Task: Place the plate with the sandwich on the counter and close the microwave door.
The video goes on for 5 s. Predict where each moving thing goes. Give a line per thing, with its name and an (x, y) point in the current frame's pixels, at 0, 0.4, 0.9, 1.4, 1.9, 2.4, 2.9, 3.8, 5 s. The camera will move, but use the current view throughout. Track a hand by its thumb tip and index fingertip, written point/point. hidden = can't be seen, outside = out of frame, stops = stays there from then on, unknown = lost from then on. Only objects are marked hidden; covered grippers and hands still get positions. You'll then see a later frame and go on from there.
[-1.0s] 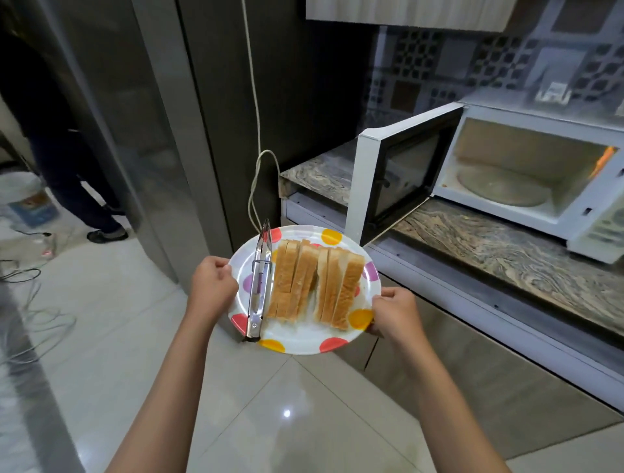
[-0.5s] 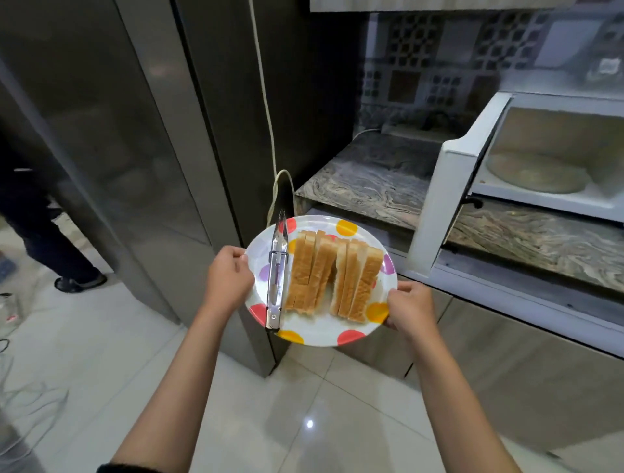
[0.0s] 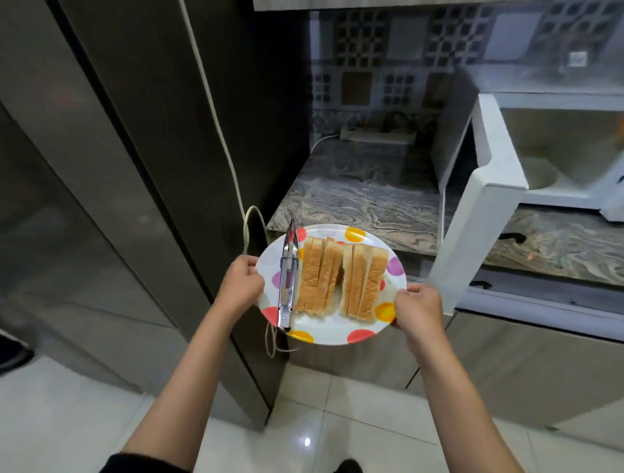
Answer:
polka-dot plate with sandwiches and tongs: (331, 284) (337, 251) (347, 235) (348, 228) (340, 220) stops
white microwave door with dark window: (475, 200) (475, 200) (475, 200) (475, 200) (475, 200) (475, 200) (502, 198) (534, 166) (521, 157)
left hand: (253, 275)/(264, 265) (273, 232)/(278, 224) (294, 210)/(298, 207) (298, 209)/(299, 207) (307, 179)/(304, 174) (432, 140)/(433, 113) (539, 157)/(559, 131) outside/(619, 109) (608, 113)/(599, 99)
right hand: (400, 302)/(385, 302) (389, 250)/(382, 253) (387, 230)/(378, 224) (379, 215)/(375, 210) (381, 176)/(394, 171) (429, 156)/(473, 114) (562, 196)/(587, 158) outside outside

